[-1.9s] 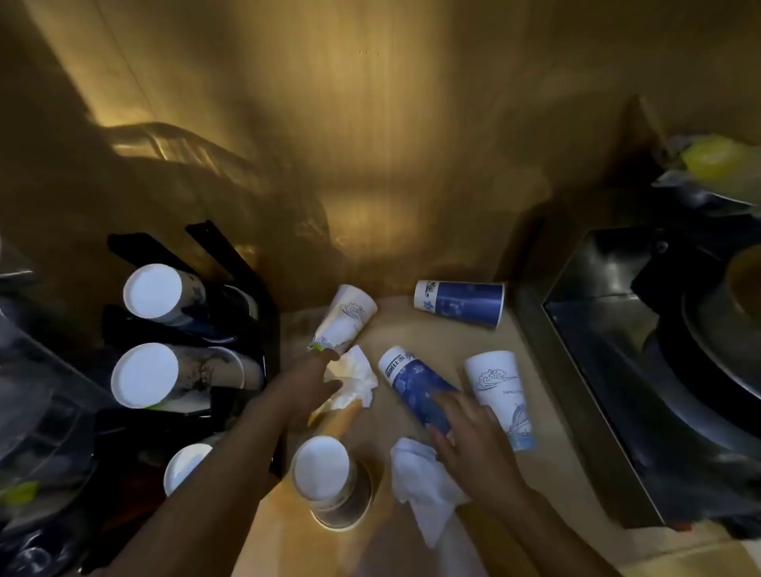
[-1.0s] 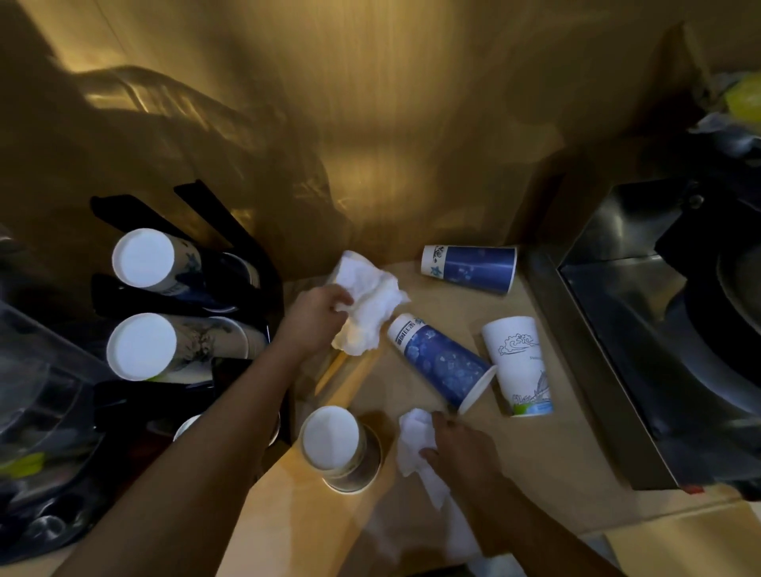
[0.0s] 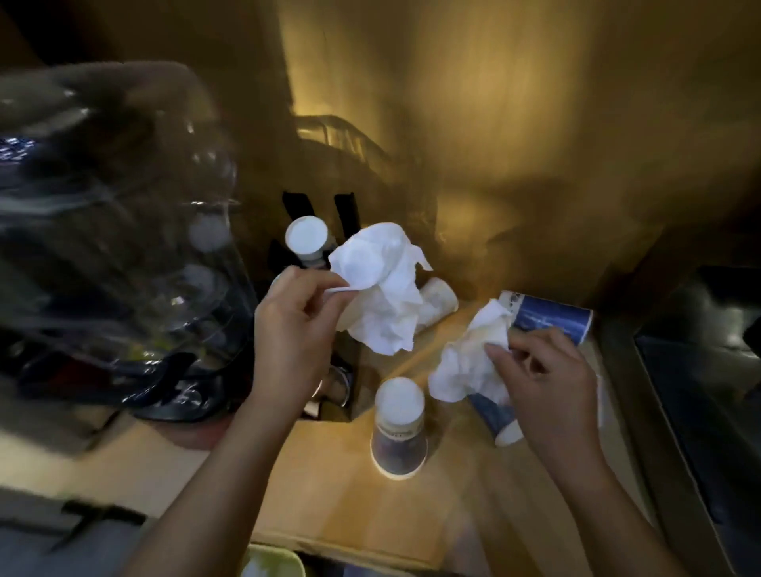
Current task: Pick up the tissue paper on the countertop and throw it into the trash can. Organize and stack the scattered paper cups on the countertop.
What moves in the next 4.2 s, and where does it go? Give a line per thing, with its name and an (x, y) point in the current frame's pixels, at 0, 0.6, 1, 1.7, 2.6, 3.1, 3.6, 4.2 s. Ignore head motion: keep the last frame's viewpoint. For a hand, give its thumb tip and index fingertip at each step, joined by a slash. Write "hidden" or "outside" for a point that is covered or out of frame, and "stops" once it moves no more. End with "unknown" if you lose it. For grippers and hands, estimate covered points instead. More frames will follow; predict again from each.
crumpled white tissue: (383, 287) outside outside outside hidden hidden hidden hidden
crumpled white tissue: (472, 358) (197, 510) outside outside outside hidden hidden hidden
left hand: (347, 287)/(346, 283) outside outside outside (62, 553)/(60, 531) (146, 446)/(157, 405) (406, 352)/(407, 330) (456, 290)/(454, 279)
right hand: (489, 346)/(492, 342) (227, 467)/(233, 474) (177, 576)/outside outside (69, 553)/(76, 514) (186, 412)/(202, 368) (446, 337)/(447, 302) (512, 306)/(515, 291)

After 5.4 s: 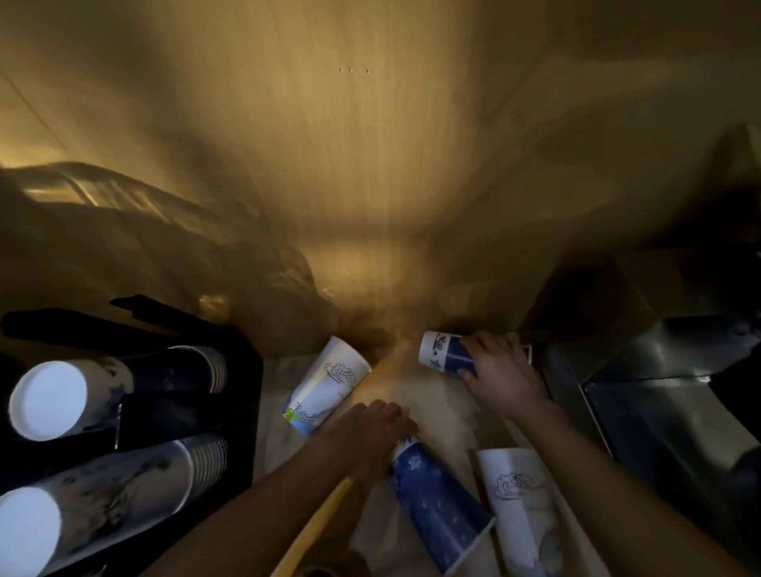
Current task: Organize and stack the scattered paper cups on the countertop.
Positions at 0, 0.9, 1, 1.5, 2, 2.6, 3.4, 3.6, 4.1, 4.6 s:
blue paper cup: (438, 504) (390, 416) (390, 415) (394, 420) (392, 437) hidden hidden hidden hidden hidden
blue paper cup: (466, 355) (478, 366) (477, 358) (495, 320) (428, 376) (400, 426) (433, 354) (437, 355) (442, 379) (442, 379)
white printed paper cup: (327, 384) (327, 384) (327, 384) (327, 384) (327, 384) (327, 384) (327, 384) (327, 384) (337, 380) (377, 420)
white printed paper cup: (522, 512) (522, 512) (522, 512) (522, 512) (522, 512) (522, 512) (522, 512) (522, 512) (513, 517) (505, 513)
left hand: (391, 468)/(415, 416) (397, 419)/(403, 363) (405, 421)/(409, 366) (418, 427)/(405, 366) (386, 414)/(387, 377) (394, 384)/(402, 369) (422, 318)/(429, 312) (405, 335)/(405, 332) (336, 422)/(301, 374) (377, 423)/(349, 369)
right hand: (459, 363)/(461, 333) (453, 380)/(466, 323) (453, 374)/(474, 313) (468, 332)/(522, 273) (419, 400)/(475, 313) (386, 439)/(413, 382) (421, 375)/(447, 332) (440, 373)/(461, 340) (479, 464)/(534, 426) (464, 494)/(531, 447)

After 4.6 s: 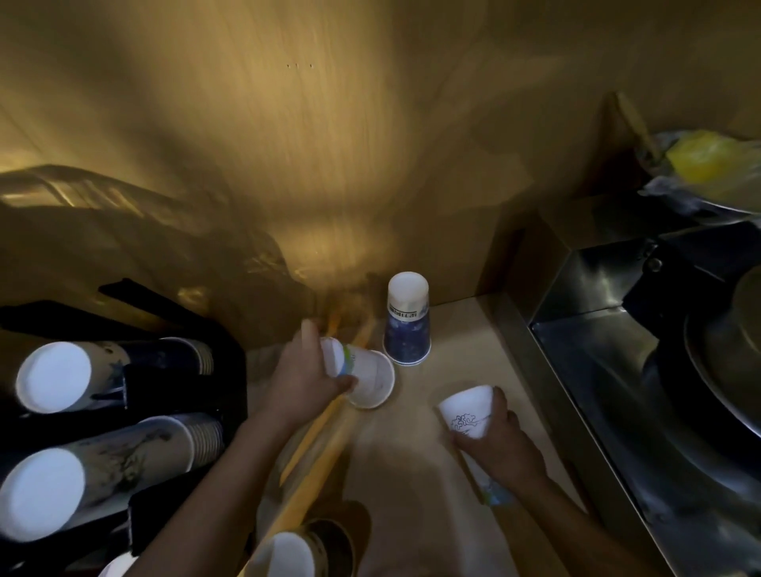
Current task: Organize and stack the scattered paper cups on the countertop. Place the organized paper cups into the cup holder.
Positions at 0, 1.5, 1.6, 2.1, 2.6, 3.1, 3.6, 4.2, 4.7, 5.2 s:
white printed paper cup: (358, 372) (403, 477) (403, 477) (403, 477) hidden hidden hidden hidden hidden hidden
white printed paper cup: (478, 440) (463, 392) (452, 391) (413, 409) (400, 446) (397, 414) (395, 439) (405, 432) stops
stack of blue paper cups: (303, 554) (303, 554) (303, 554) (303, 554) (303, 554) (303, 554) (303, 554) (333, 566) (331, 515) (329, 448)
left hand: (358, 377)/(328, 334) (468, 408)/(452, 328) (460, 402)/(434, 321) (438, 410)/(402, 346) (395, 413)/(388, 387) (386, 400)/(382, 364) (310, 465)/(308, 473) (310, 533)/(316, 550) (344, 543)/(350, 494) (356, 454)/(282, 381)
right hand: (442, 432)/(494, 385) (475, 319)/(465, 328) (467, 338)/(454, 333) (400, 419)/(415, 344) (405, 428)/(399, 391) (414, 398)/(407, 362) (378, 448)/(377, 422) (343, 537)/outside (331, 523)/(333, 484) (328, 499)/(325, 413)

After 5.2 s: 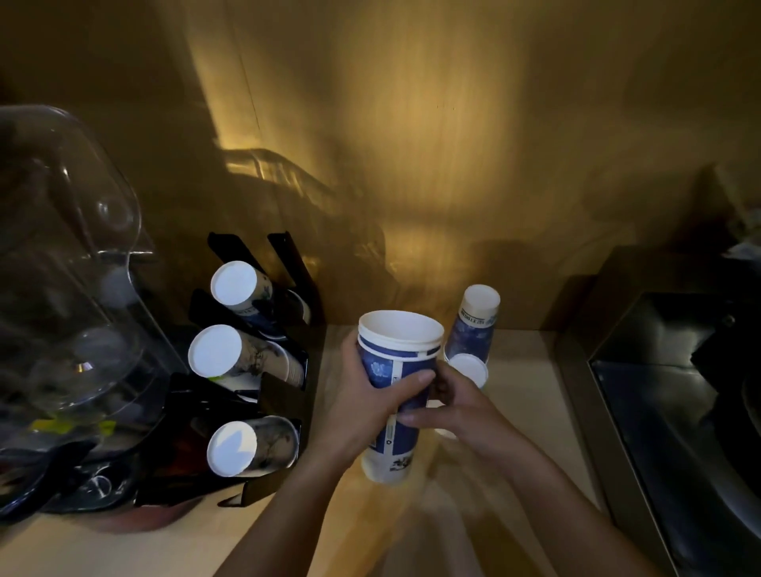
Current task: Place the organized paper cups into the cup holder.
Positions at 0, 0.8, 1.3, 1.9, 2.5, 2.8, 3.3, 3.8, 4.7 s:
stack of blue paper cups: (395, 396) (390, 398) (399, 401) (402, 425) (412, 414) (407, 410) (362, 426) (397, 425) (379, 421)
white printed paper cup: (401, 327) (398, 319) (404, 322) (452, 308) (450, 323) (478, 299) (463, 386) (455, 406) (455, 406)
left hand: (430, 381)/(380, 325) (442, 370)/(378, 306) (444, 357)/(397, 313) (448, 379)/(394, 326) (460, 390)/(411, 324) (451, 373)/(399, 320) (389, 382)/(339, 341) (435, 396)/(390, 348) (411, 400)/(366, 348)
right hand: (396, 417)/(402, 362) (420, 332)/(420, 346) (420, 329)/(426, 355) (510, 265)/(511, 289) (474, 372)/(474, 284) (471, 338)/(505, 290) (450, 401)/(484, 340) (446, 363)/(437, 349) (402, 350)/(401, 365)

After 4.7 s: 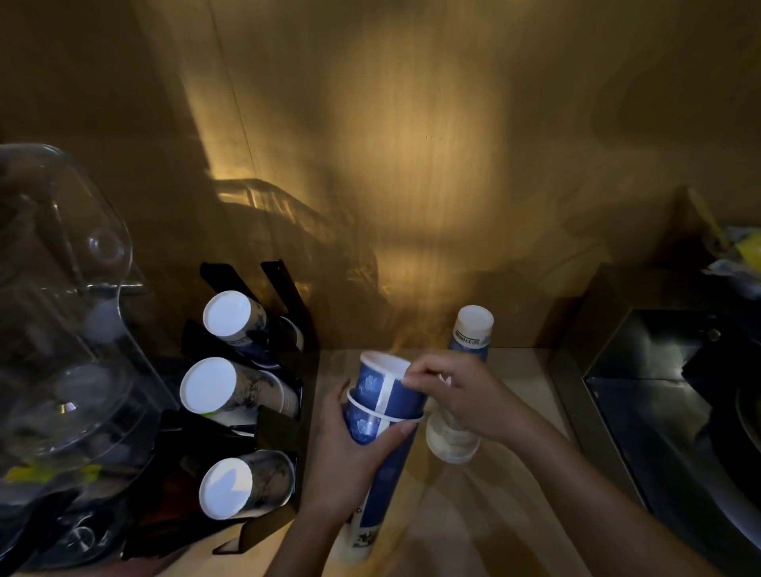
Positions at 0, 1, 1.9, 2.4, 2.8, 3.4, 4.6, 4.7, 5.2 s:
stack of blue paper cups: (380, 452) (365, 356) (243, 238) (219, 260) (234, 302) (243, 303) (244, 315) stops
white printed paper cup: (453, 431) (453, 431) (453, 431) (453, 431) (453, 431) (453, 431) (465, 431) (464, 436) (454, 407)
left hand: (414, 430)/(365, 376) (365, 425)/(365, 380) (128, 259)/(210, 261) (90, 265)/(146, 252) (153, 256)/(219, 276) (240, 288)/(234, 289) (444, 400)/(451, 405) (442, 411)/(445, 414) (423, 398)/(435, 408)
right hand: (401, 376)/(401, 392) (381, 426)/(383, 352) (234, 315)/(263, 242) (224, 325)/(238, 255) (217, 321)/(218, 247) (243, 304)/(240, 270) (444, 436)/(468, 391) (446, 443)/(467, 397) (445, 414)/(464, 364)

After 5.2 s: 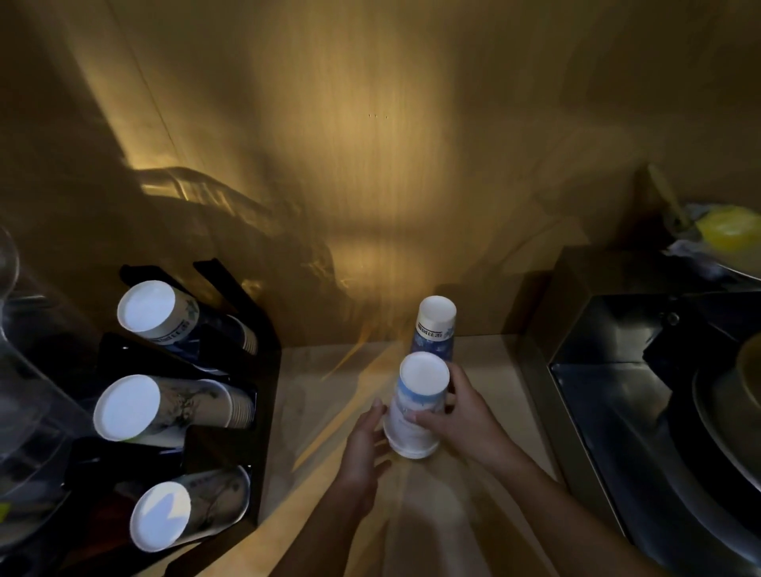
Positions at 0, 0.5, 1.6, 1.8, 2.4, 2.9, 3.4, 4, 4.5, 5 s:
blue paper cup: (434, 327) (434, 327) (434, 327) (434, 327) (434, 327) (434, 327) (434, 327) (437, 335) (426, 352) (398, 318)
white printed paper cup: (417, 404) (328, 339) (35, 529) (51, 527) (161, 515) (165, 509) stops
left hand: (382, 398)/(397, 407) (234, 359)/(283, 358) outside/(63, 481) outside/(90, 488) (141, 545)/(133, 509) (159, 487)/(136, 428) (372, 361)/(350, 322) (442, 334)/(420, 299) (410, 349)/(414, 352) (369, 335)/(374, 345)
right hand: (403, 416)/(423, 362) (322, 354)/(345, 291) outside outside/(5, 442) (209, 537)/(197, 538) (182, 481)/(186, 460) (383, 350)/(389, 303) (424, 332)/(440, 301) (414, 342)/(436, 313) (378, 316)/(410, 256)

